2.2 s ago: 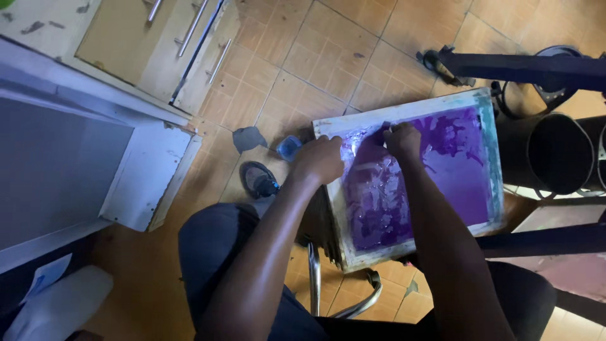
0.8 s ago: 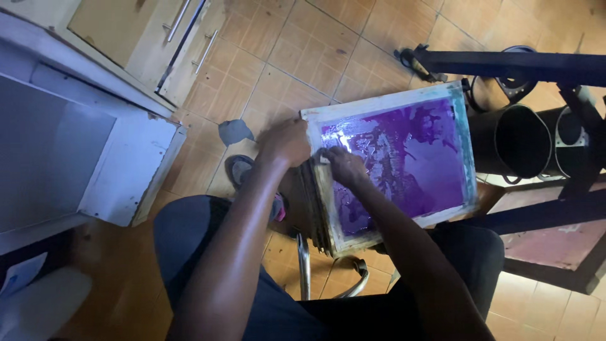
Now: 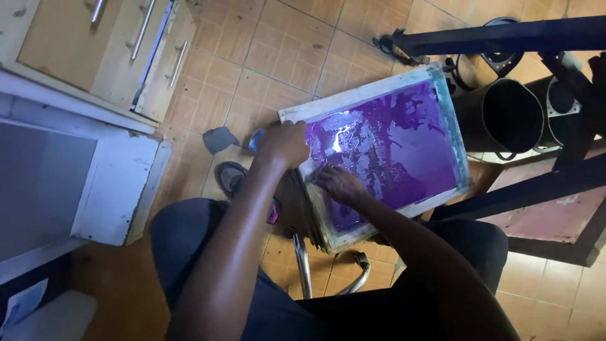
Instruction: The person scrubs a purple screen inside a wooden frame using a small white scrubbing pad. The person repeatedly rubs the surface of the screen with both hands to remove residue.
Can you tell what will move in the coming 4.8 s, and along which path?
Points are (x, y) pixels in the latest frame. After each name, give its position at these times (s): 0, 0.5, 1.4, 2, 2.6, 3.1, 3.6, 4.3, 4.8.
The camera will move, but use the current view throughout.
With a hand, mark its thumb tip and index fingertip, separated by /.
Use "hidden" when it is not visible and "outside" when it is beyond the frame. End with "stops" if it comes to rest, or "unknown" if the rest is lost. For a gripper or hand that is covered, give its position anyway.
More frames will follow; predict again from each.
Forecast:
small white scrubbing pad: (313, 177) (338, 160) (386, 147) (395, 169) (402, 189) (394, 197) (377, 196) (357, 209) (365, 199)
left hand: (307, 142)/(301, 135) (344, 142)/(337, 130) (379, 146)/(372, 134) (398, 149)/(392, 136) (413, 154)/(409, 141) (410, 150)/(406, 139) (392, 144)/(390, 128) (349, 162)/(347, 149) (332, 146)/(326, 137)
right hand: (326, 190)/(315, 183) (341, 179)/(337, 177) (387, 157)/(382, 154) (401, 181)/(393, 175) (406, 201)/(399, 195) (399, 213)/(392, 198) (377, 213)/(376, 204) (350, 211)/(353, 218) (360, 199)/(364, 198)

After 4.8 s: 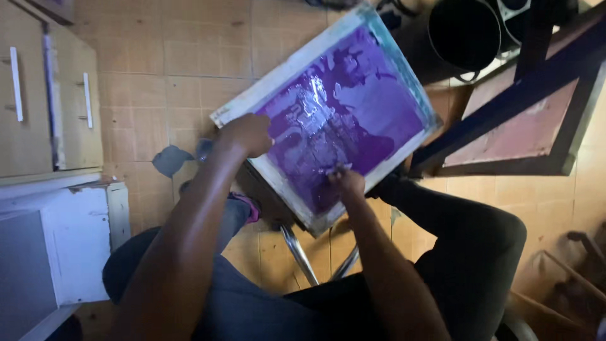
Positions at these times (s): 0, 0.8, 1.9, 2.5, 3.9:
small white scrubbing pad: (336, 171) (316, 109) (311, 68) (293, 77) hidden
left hand: (272, 140)/(264, 130) (265, 143)/(266, 150) (246, 129)/(250, 135) (240, 130)/(244, 134) (279, 121)/(271, 109)
right hand: (331, 174)/(336, 170) (315, 125)/(321, 120) (309, 72)/(315, 73) (298, 85)/(297, 82) (262, 130)/(261, 135)

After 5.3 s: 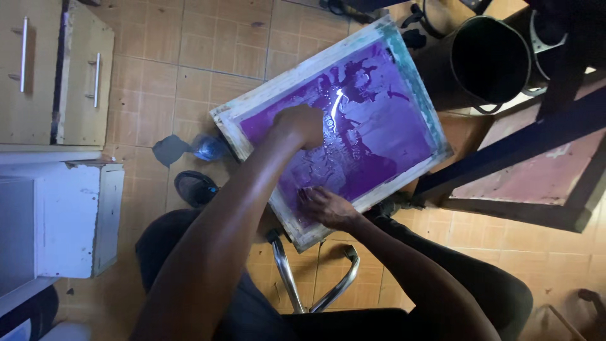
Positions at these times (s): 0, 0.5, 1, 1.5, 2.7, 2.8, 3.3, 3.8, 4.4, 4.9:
small white scrubbing pad: (305, 193) (328, 181) (357, 170) (369, 172) (374, 173) (373, 169) (363, 153) (350, 130) (316, 121) (276, 123)
left hand: (315, 130)/(314, 125) (314, 140)/(311, 131) (311, 141)/(311, 136) (318, 149)/(319, 143) (276, 152)/(276, 146) (277, 150)/(276, 144) (276, 145)/(277, 135) (280, 143)/(276, 130) (275, 141)/(271, 131) (243, 150)/(242, 144)
right hand: (310, 216)/(305, 213) (338, 198)/(334, 198) (370, 187)/(363, 183) (376, 185)/(368, 180) (372, 178)/(380, 175) (369, 173)/(379, 173) (359, 154)/(367, 149) (346, 125)/(350, 127) (314, 122)/(318, 119) (275, 133)/(277, 130)

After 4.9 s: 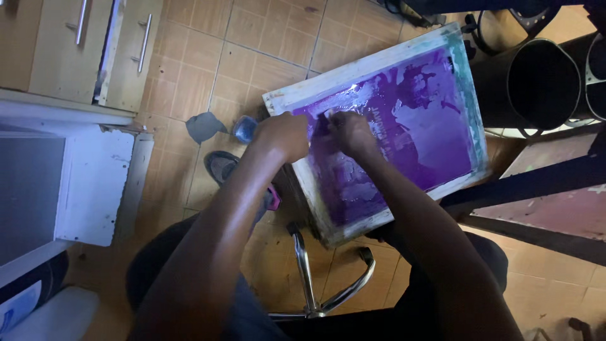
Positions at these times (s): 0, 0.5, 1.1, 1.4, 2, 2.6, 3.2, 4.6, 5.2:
small white scrubbing pad: (330, 117) (332, 146) (337, 153) (353, 145) (356, 106) (390, 107) (393, 126) (383, 96) (374, 77)
left hand: (304, 141)/(299, 134) (314, 138)/(311, 125) (337, 136)/(330, 123) (353, 134)/(348, 122) (355, 135)/(345, 129) (381, 138)/(371, 128) (389, 132)/(379, 120) (357, 119)/(349, 109) (348, 109)/(341, 110)
right hand: (328, 127)/(329, 123) (329, 158)/(323, 153) (336, 174)/(331, 172) (347, 168)/(344, 166) (356, 121)/(357, 117) (395, 118)/(390, 114) (392, 139)/(387, 132) (382, 100)/(387, 96) (369, 82)/(372, 84)

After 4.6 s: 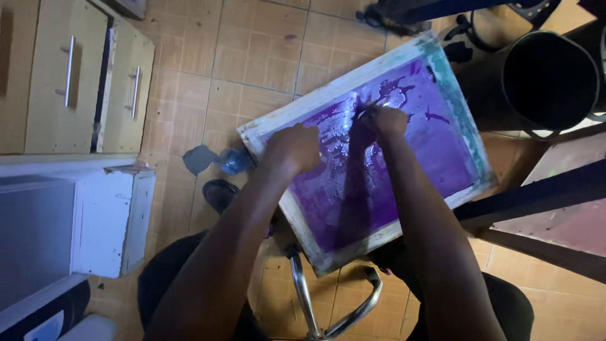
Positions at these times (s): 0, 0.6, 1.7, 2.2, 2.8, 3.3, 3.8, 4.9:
small white scrubbing pad: (365, 114) (350, 97) hidden (301, 156) (304, 207) (319, 222) (337, 218) (396, 197)
left hand: (316, 147)/(312, 137) (301, 140)/(300, 140) (284, 142)/(281, 137) (262, 193)/(269, 196) (293, 263)/(292, 245) (303, 268)/(303, 251) (326, 274)/(318, 253) (343, 256)/(338, 240)
right hand: (363, 118)/(369, 113) (346, 103)/(350, 104) (287, 151)/(285, 144) (297, 179)/(293, 172) (312, 217)/(308, 213) (321, 236)/(318, 235) (336, 238)/(337, 229) (405, 204)/(393, 205)

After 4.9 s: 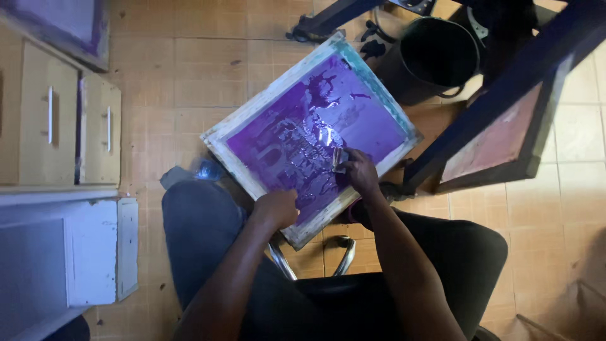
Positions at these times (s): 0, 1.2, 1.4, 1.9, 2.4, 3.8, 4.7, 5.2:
small white scrubbing pad: (339, 160) (347, 168) (340, 172) (326, 173) (304, 171) (248, 146) (227, 145) (237, 163)
left hand: (298, 208)/(294, 199) (292, 208)/(288, 199) (289, 209)/(285, 199) (275, 213)/(271, 201) (263, 216)/(259, 204) (235, 231)/(231, 220) (232, 226)/(229, 218) (242, 222)/(237, 213)
right hand: (347, 163)/(339, 169) (341, 177)/(346, 173) (332, 181)/(337, 177) (319, 179)/(326, 179) (300, 173)/(308, 170) (250, 136)/(264, 135) (225, 152)/(230, 150) (244, 172)/(241, 167)

